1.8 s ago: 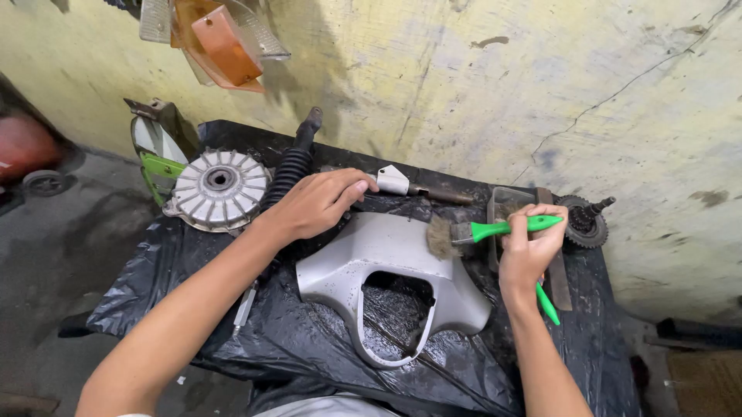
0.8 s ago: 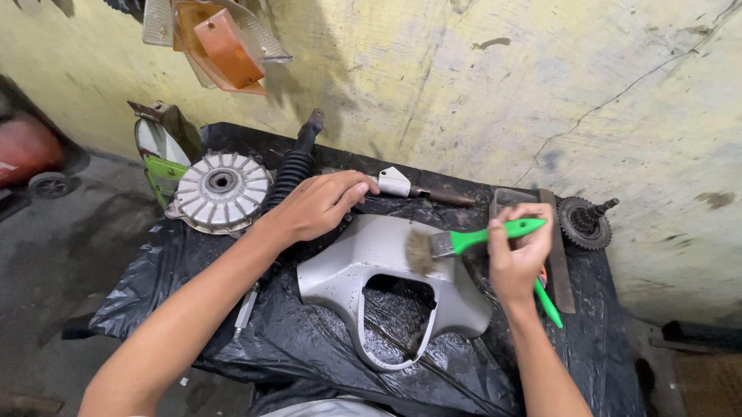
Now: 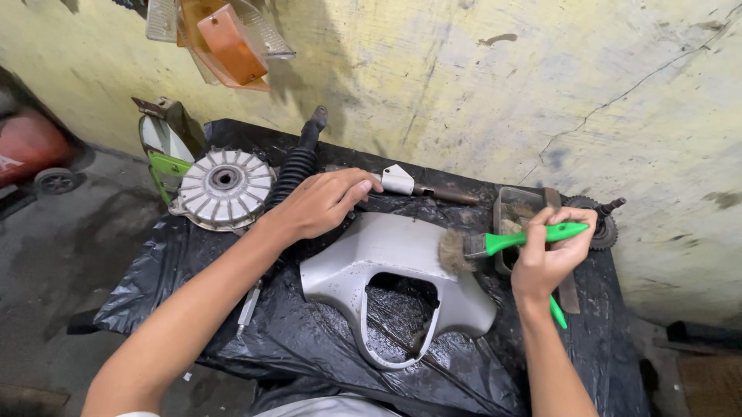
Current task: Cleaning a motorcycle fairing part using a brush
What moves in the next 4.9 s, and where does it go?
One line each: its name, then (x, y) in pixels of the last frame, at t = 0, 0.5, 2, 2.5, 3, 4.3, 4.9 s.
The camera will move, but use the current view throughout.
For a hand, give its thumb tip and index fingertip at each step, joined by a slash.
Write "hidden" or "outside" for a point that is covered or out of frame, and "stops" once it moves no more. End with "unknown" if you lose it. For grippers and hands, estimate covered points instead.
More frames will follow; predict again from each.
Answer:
wide green-handled paintbrush: (511, 240) (501, 242) (491, 232) (511, 232) (491, 223) (498, 236) (515, 237)
right hand: (537, 218)/(562, 224) (523, 215)/(544, 227) (514, 212)/(536, 218) (538, 214)/(560, 219) (514, 206)/(539, 206) (521, 217)/(543, 220) (538, 215)/(558, 211)

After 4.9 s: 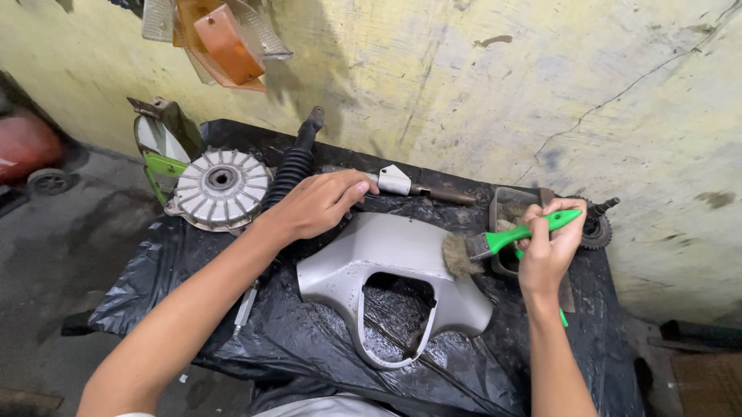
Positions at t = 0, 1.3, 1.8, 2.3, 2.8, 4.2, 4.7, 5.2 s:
wide green-handled paintbrush: (510, 236) (446, 205) (477, 213) (459, 209) (462, 209) (510, 224) (503, 229) (505, 230)
right hand: (533, 214)/(552, 210) (457, 175)/(469, 165) (489, 180)/(501, 170) (479, 190)/(494, 183) (484, 192)/(498, 188) (528, 192)/(542, 187) (522, 195)/(529, 189) (519, 192)/(527, 187)

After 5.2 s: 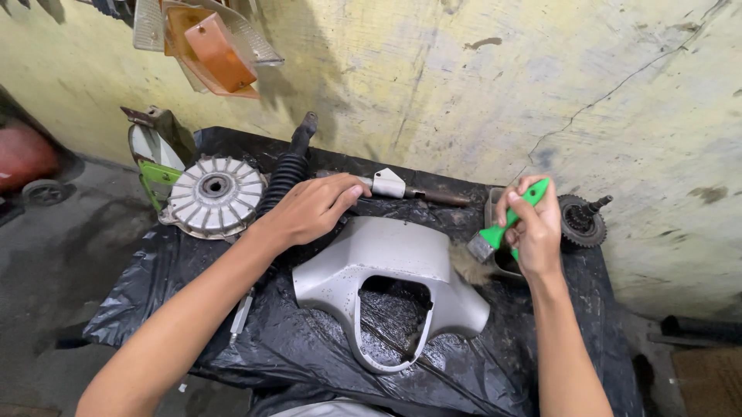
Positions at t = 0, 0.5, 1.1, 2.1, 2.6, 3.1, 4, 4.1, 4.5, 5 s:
wide green-handled paintbrush: (500, 231) (437, 236) (461, 219) (438, 218) (516, 218) (456, 215) (504, 218) (519, 218) (458, 210) (510, 219)
right hand: (512, 192)/(520, 187) (455, 213)/(475, 203) (481, 195)/(499, 194) (457, 202)/(475, 197) (543, 195)/(562, 192) (477, 201)/(495, 189) (526, 196)/(544, 190) (543, 196)/(563, 193) (480, 197)/(495, 191) (536, 197)/(553, 194)

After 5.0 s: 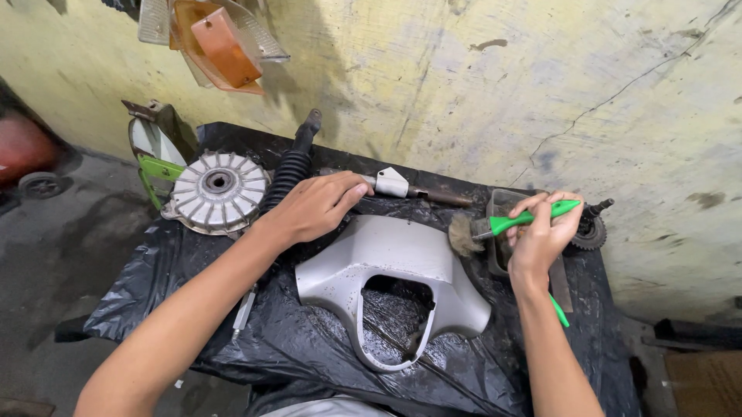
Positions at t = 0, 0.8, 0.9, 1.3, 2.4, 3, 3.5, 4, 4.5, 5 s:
wide green-handled paintbrush: (512, 221) (511, 230) (512, 224) (437, 233) (423, 222) (474, 211) (491, 219) (486, 224) (500, 219) (425, 215)
right hand: (538, 199)/(555, 197) (545, 194)/(544, 196) (544, 198)/(553, 196) (459, 214)/(474, 204) (446, 208)/(456, 199) (498, 194)/(513, 190) (513, 199)/(529, 196) (513, 200)/(526, 197) (524, 195)/(537, 190) (446, 211)/(457, 204)

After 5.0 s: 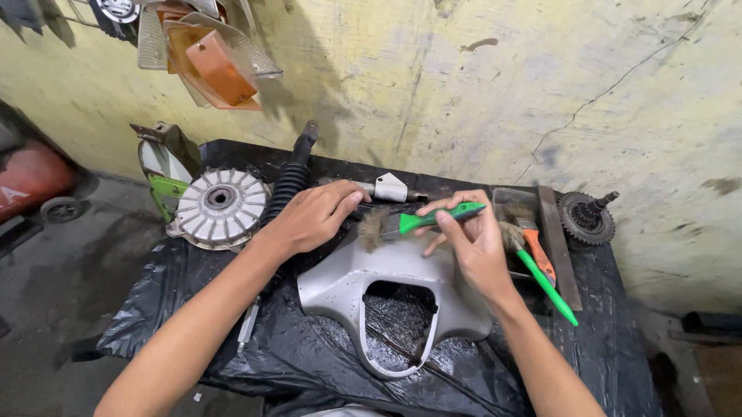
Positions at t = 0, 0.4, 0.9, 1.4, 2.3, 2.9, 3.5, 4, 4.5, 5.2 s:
wide green-handled paintbrush: (421, 220) (508, 219) (501, 225) (511, 233) (506, 241) (477, 228) (508, 237) (432, 241) (551, 311) (561, 330)
right hand: (441, 215)/(452, 207) (529, 194)/(542, 191) (525, 194)/(533, 192) (533, 196)/(537, 195) (517, 202)/(519, 203) (500, 200)/(513, 196) (522, 199)/(533, 197) (453, 225)/(465, 219) (574, 300)/(597, 301) (585, 321)/(612, 324)

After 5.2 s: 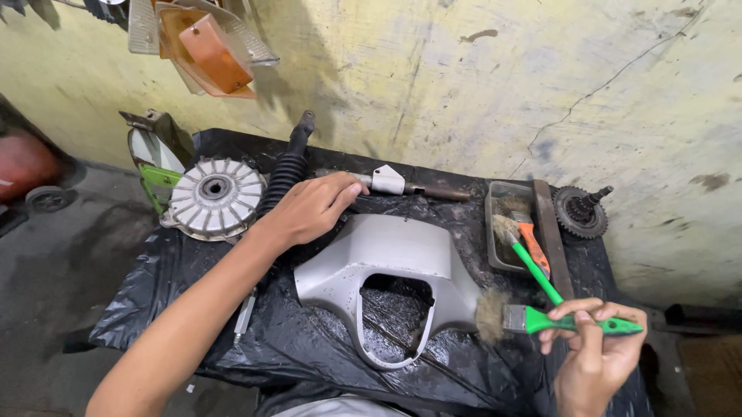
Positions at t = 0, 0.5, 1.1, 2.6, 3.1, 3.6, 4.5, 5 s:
wide green-handled paintbrush: (555, 322) (522, 275) (541, 297) (519, 322) (551, 335) (556, 324) (554, 325) (521, 330)
right hand: (579, 313)/(605, 316) (546, 274)/(564, 275) (562, 292)/(587, 295) (541, 316)/(556, 316) (567, 317)/(581, 323) (589, 312)/(611, 327) (574, 314)/(589, 315) (540, 306)/(554, 305)

